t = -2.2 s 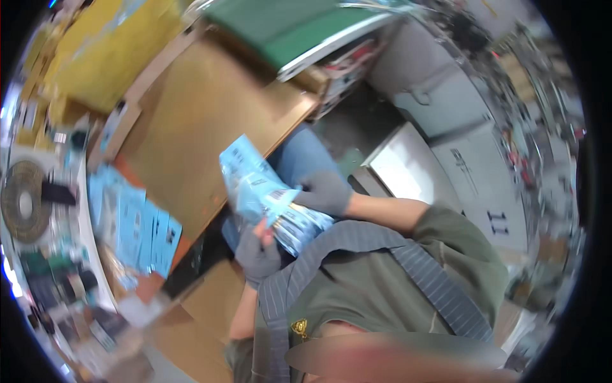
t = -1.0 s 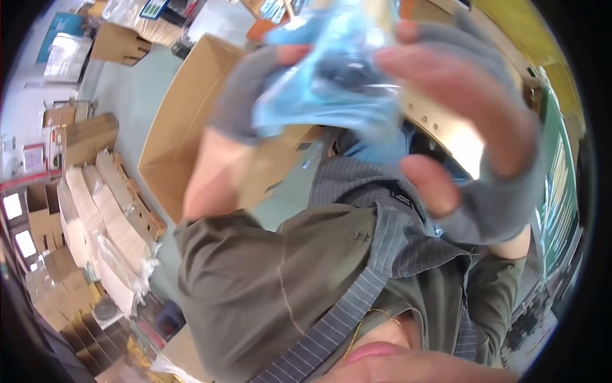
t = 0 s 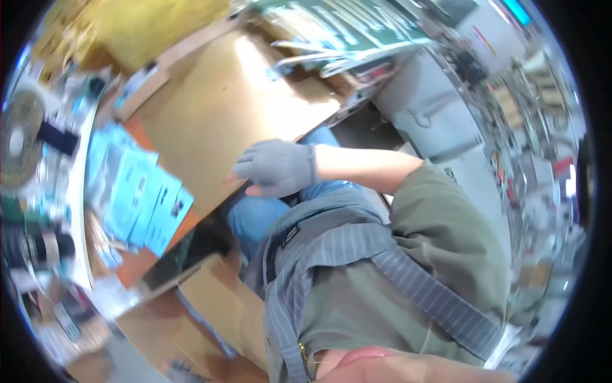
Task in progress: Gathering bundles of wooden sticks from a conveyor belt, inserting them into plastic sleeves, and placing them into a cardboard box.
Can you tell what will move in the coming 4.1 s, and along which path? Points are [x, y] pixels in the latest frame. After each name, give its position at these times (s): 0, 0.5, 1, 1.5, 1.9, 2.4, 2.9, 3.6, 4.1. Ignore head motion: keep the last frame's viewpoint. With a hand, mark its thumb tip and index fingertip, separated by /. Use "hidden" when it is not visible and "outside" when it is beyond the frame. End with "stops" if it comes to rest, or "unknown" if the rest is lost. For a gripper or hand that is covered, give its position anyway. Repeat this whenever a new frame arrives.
bundle of wrapped wooden sticks: hidden [269, 64] [269, 64] [269, 64] [250, 62] [234, 83] [242, 79] stops
left hand: [175, 348]/[178, 346] [258, 131]/[249, 152] [293, 122]/[294, 118] [228, 106]/[237, 93] [233, 78]/[217, 70] [225, 89]/[206, 85] [193, 137]/[188, 134] [139, 173]/[129, 169] [229, 101]/[209, 91]
right hand: [257, 191]/[239, 179] [370, 67]/[368, 66] [341, 123]/[338, 118] [320, 105]/[320, 90] [251, 88]/[256, 70] [284, 160]/[278, 151] [283, 153]/[275, 146] [302, 127]/[301, 119] [260, 156]/[254, 142]

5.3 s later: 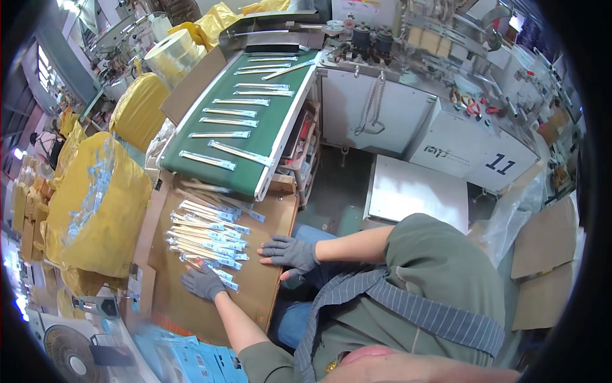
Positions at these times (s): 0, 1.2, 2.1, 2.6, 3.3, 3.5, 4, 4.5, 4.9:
bundle of wrapped wooden sticks: [207, 237] [207, 237] [216, 227] [216, 268] [198, 263] [256, 287] [300, 312] stops
left hand: [198, 261]/[185, 268] [202, 273]/[188, 275] [189, 230]/[188, 245] [203, 262]/[202, 262] [220, 267]/[205, 255] [243, 288]/[240, 265] outside [186, 370]/[196, 376] [170, 369]/[169, 370]

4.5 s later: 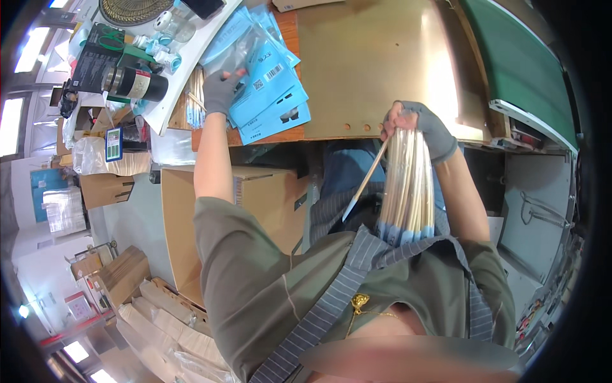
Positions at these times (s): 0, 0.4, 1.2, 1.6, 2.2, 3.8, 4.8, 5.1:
bundle of wrapped wooden sticks: [407, 177] [408, 181] [374, 174] [378, 186] [411, 55] hidden hidden hidden
blue and clear plastic sleeve: [251, 65] [257, 52] [365, 78] [413, 141] [414, 51] hidden hidden hidden
left hand: [238, 72]/[234, 84] [231, 54]/[228, 54] [383, 121]/[382, 106] [382, 187]/[387, 167] [388, 18]/[385, 16] [160, 196]/[167, 187] [470, 190]/[506, 204] unknown
right hand: [400, 119]/[394, 124] [401, 124]/[391, 126] [384, 124]/[375, 113] [402, 188]/[398, 174] [476, 20]/[471, 16] [363, 161]/[358, 143] [451, 151]/[465, 131] [450, 155]/[466, 134]

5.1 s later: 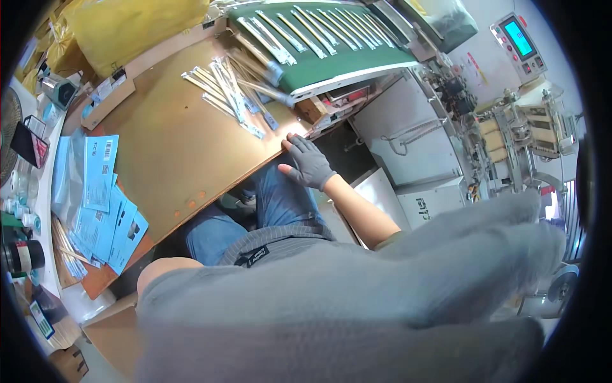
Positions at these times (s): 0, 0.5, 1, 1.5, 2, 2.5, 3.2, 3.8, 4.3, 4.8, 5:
bundle of wrapped wooden sticks: [232, 93] [232, 93] [232, 93] [232, 93] [232, 93] [232, 93] [232, 93] [232, 93] [232, 93] [232, 93] [235, 70]
left hand: [519, 302]/[549, 246] [513, 299]/[532, 250] [485, 328]/[517, 274] [471, 222]/[477, 172] [443, 297]/[455, 240] [421, 335]/[429, 285] [326, 375]/[335, 325] outside/[186, 382] outside [179, 151]/[167, 144] [196, 135]/[177, 125]

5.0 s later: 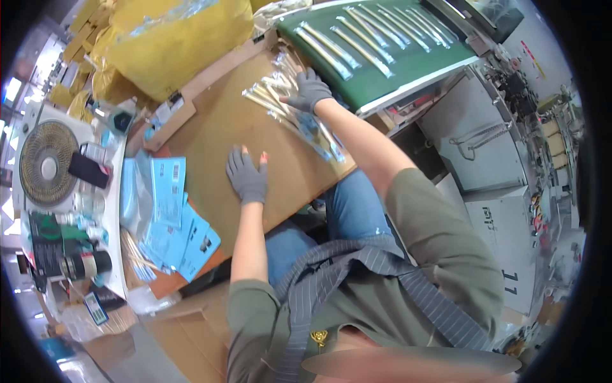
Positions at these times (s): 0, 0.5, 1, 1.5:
bundle of wrapped wooden sticks: [292, 107] [265, 122] [276, 113] [265, 116]
left hand: [262, 155]/[241, 147] [249, 139]/[232, 128] [248, 145]/[231, 134] [239, 135]/[223, 137]
right hand: [282, 103]/[301, 71] [306, 60]/[313, 44] [406, 36]/[408, 28] [270, 96]/[285, 74]

